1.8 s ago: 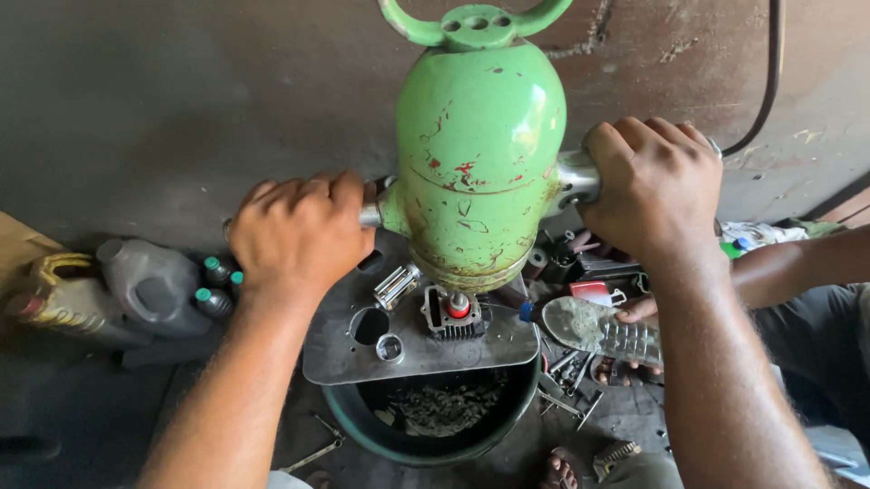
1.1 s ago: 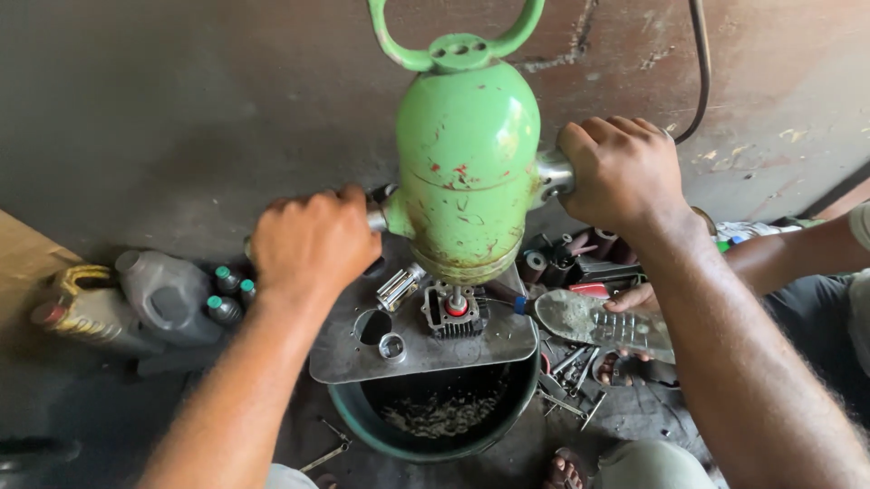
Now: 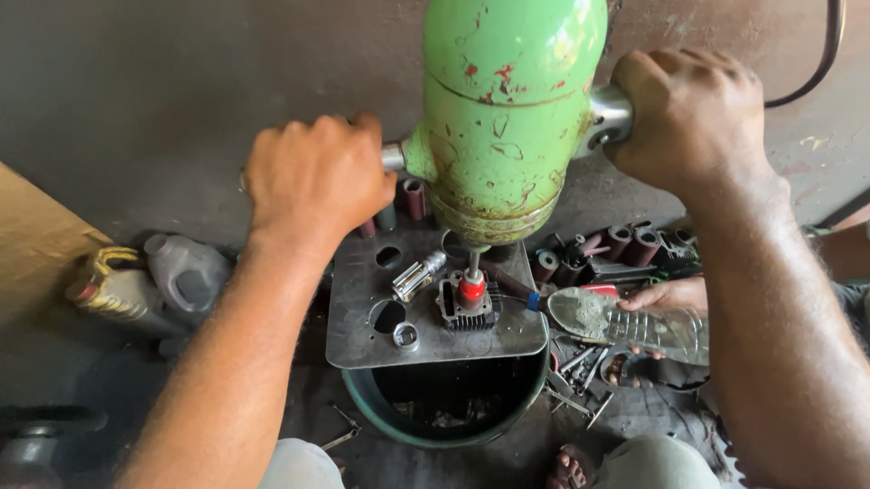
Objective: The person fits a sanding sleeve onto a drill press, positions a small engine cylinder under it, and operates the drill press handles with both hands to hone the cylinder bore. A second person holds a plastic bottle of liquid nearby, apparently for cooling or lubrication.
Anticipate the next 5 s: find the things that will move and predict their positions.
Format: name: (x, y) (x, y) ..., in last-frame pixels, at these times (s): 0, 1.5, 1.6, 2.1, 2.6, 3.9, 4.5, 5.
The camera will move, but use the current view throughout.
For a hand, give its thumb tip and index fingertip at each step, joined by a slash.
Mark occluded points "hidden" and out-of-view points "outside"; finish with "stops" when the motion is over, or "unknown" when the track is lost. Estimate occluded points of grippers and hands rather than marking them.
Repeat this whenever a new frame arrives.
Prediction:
green two-handled drill with honing attachment: (506, 106) (471, 166) (475, 174) (497, 188) (470, 156) (488, 139) (487, 170) (499, 181)
left hand: (379, 173)/(355, 148) (367, 171)/(348, 188) (366, 179)/(350, 195) (377, 219)/(374, 220) (377, 220)/(338, 201) (376, 156)/(352, 174) (386, 167)/(360, 181) (377, 211)/(370, 203)
right hand: (623, 112)/(633, 92) (606, 162)/(600, 145) (602, 167)/(598, 152) (594, 177)/(593, 146) (604, 164)/(607, 126) (624, 142)/(620, 129) (609, 159)/(618, 156) (613, 167)/(611, 159)

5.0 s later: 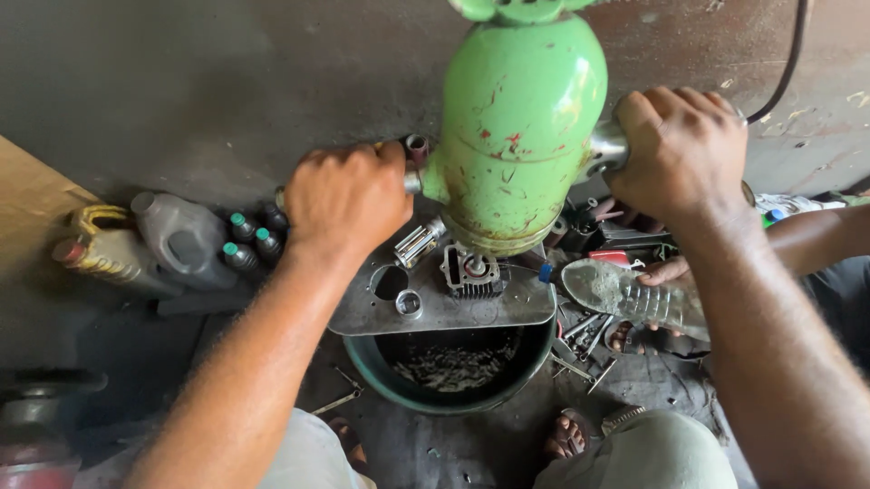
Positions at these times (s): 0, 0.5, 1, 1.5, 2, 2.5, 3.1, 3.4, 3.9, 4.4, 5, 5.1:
green two-handled drill with honing attachment: (517, 148) (531, 90) (515, 68) (504, 73) (499, 105) (499, 156) (516, 114) (522, 90) (522, 76) (517, 98) (510, 155) (515, 159)
left hand: (387, 177)/(380, 168) (388, 135)/(367, 126) (369, 112)/(351, 103) (351, 100)/(345, 99) (375, 106)/(354, 120) (379, 166)/(369, 170) (376, 153)/(358, 150) (370, 140)/(352, 127) (357, 114)/(349, 95) (370, 136)/(358, 126) (376, 173)/(372, 169) (383, 184)/(378, 180)
right hand: (637, 137)/(636, 128) (648, 91)/(656, 59) (652, 89)/(648, 29) (672, 94)/(665, 77) (642, 112)/(648, 95) (630, 148)/(629, 135) (646, 95)/(648, 86) (642, 89)/(662, 66) (667, 101)/(676, 69) (665, 106)/(667, 96) (634, 131)/(631, 127) (626, 140)/(624, 122)

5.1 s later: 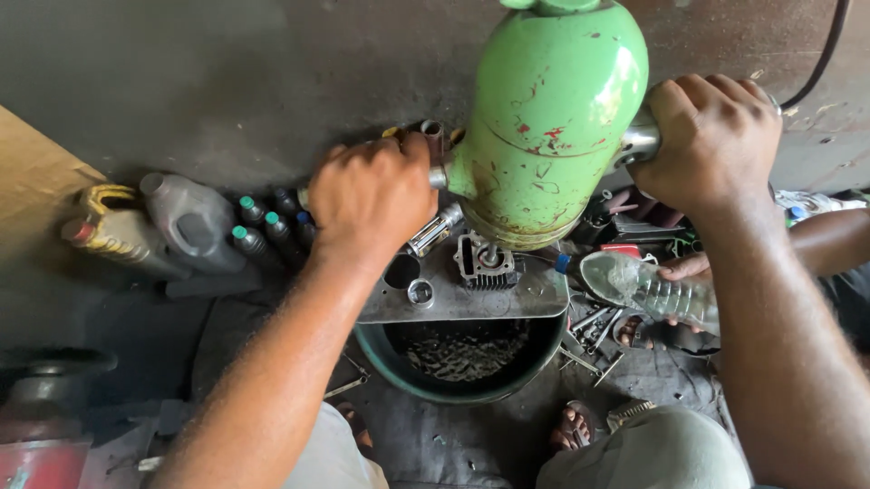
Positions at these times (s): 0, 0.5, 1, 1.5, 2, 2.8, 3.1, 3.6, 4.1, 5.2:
green two-handled drill with honing attachment: (546, 144) (554, 84) (553, 60) (548, 61) (550, 88) (543, 101) (549, 74) (520, 58) (510, 66) (553, 120)
left hand: (408, 167)/(403, 162) (406, 131)/(388, 118) (392, 99)/(380, 87) (371, 91)/(371, 75) (407, 120)/(391, 111) (400, 132)/(391, 120) (411, 119)/(390, 96) (412, 114)/(372, 89) (403, 90)/(361, 100) (417, 160)/(408, 156)
right hand: (662, 127)/(662, 107) (670, 76)/(683, 55) (666, 78)/(675, 32) (671, 103)/(687, 33) (693, 85)/(702, 86) (679, 93)/(679, 87) (691, 88)/(695, 58) (680, 94)/(694, 54) (682, 103)/(691, 65) (668, 99)/(669, 83)

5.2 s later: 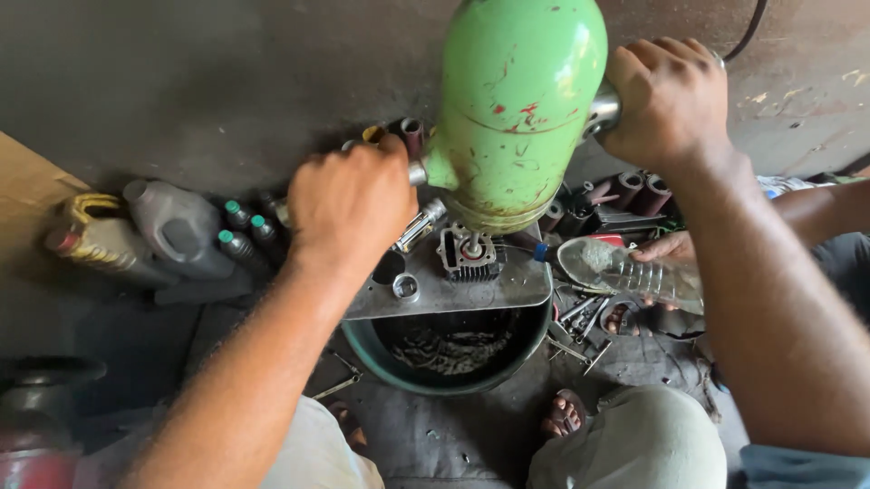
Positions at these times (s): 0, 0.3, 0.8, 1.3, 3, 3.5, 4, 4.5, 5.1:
green two-handled drill with honing attachment: (515, 125) (510, 84) (517, 59) (495, 79) (503, 65) (498, 82) (500, 121) (510, 98) (512, 73)
left hand: (385, 168)/(377, 164) (368, 134)/(362, 131) (364, 114)/(352, 102) (349, 111)/(345, 99) (350, 96)/(342, 77) (339, 98)/(338, 91) (372, 129)/(359, 129) (375, 145)/(368, 144) (360, 98)/(351, 79)
right hand: (624, 101)/(624, 86) (631, 86)/(639, 56) (651, 81)/(653, 19) (664, 99)/(655, 79) (629, 65)/(664, 44) (656, 104)/(655, 87) (651, 119)/(639, 113) (628, 81)/(629, 66) (633, 80)/(649, 47)

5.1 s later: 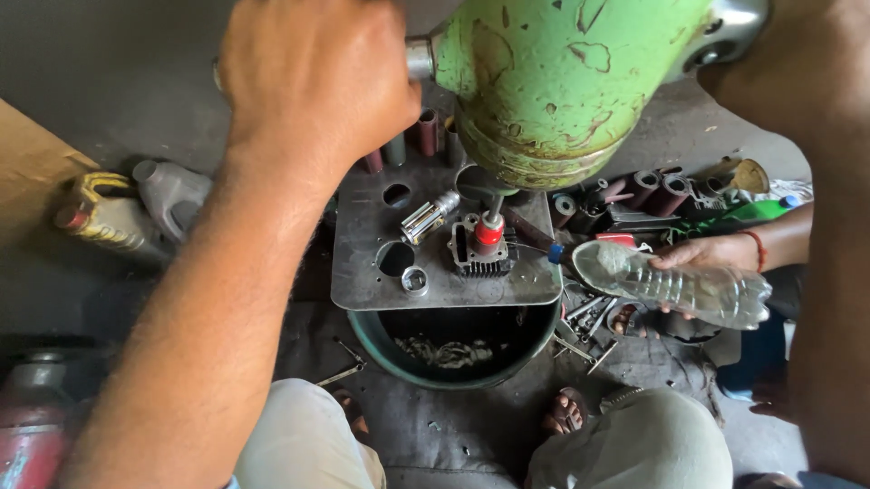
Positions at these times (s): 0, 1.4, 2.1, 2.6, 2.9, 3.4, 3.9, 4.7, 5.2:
green two-handled drill with honing attachment: (563, 48) (560, 69) (555, 60) (545, 69) (546, 85) (560, 76) (559, 50) (551, 96) (557, 70)
left hand: (382, 73)/(372, 49) (394, 114)/(383, 107) (384, 77)/(377, 51) (398, 92)/(380, 58) (404, 113)/(386, 92) (402, 115)/(403, 111) (396, 57)/(374, 28) (398, 115)/(391, 97) (399, 104)/(396, 93)
right hand: (702, 61)/(729, 21) (674, 69)/(698, 30) (696, 74)/(714, 33) (677, 101)/(694, 46) (687, 95)/(694, 62) (668, 85)/(679, 43) (708, 63)/(728, 59) (707, 111)/(710, 101) (656, 68)/(675, 36)

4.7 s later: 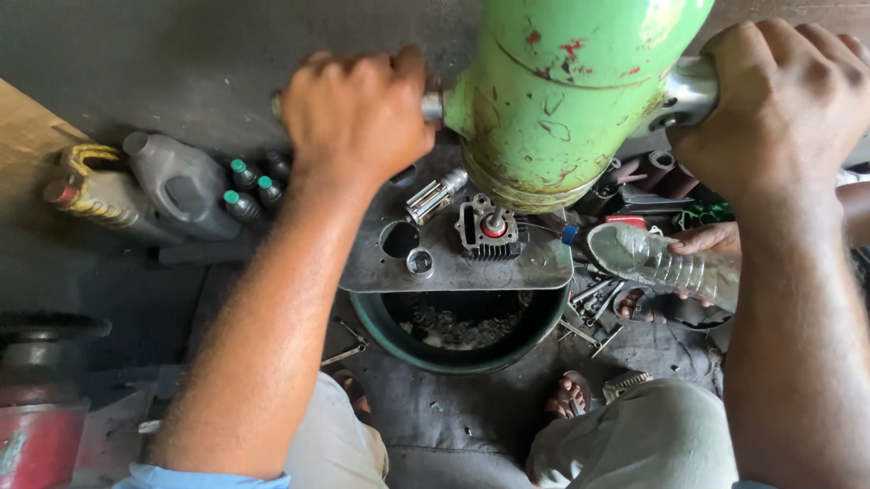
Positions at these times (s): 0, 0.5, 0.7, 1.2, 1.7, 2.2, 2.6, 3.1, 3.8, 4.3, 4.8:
green two-handled drill with honing attachment: (567, 82) (574, 55) (573, 39) (562, 43) (565, 80) (586, 48) (587, 38) (571, 60) (575, 39) (584, 43) (585, 88)
left hand: (409, 100)/(402, 81) (411, 87)/(408, 76) (397, 58)/(396, 39) (396, 61)/(390, 26) (411, 109)/(398, 83) (420, 89)/(424, 81) (403, 58)/(395, 30) (413, 83)/(405, 40) (407, 68)/(410, 53) (408, 65)/(401, 32) (418, 125)/(401, 108)
right hand: (728, 100)/(732, 89) (675, 55)/(697, 22) (698, 52)/(719, 23) (711, 72)/(736, 9) (699, 89)/(722, 71) (687, 57)/(704, 16) (733, 66)/(755, 46) (694, 104)/(726, 47) (700, 56)/(719, 30) (732, 81)/(747, 38) (717, 80)/(729, 74)

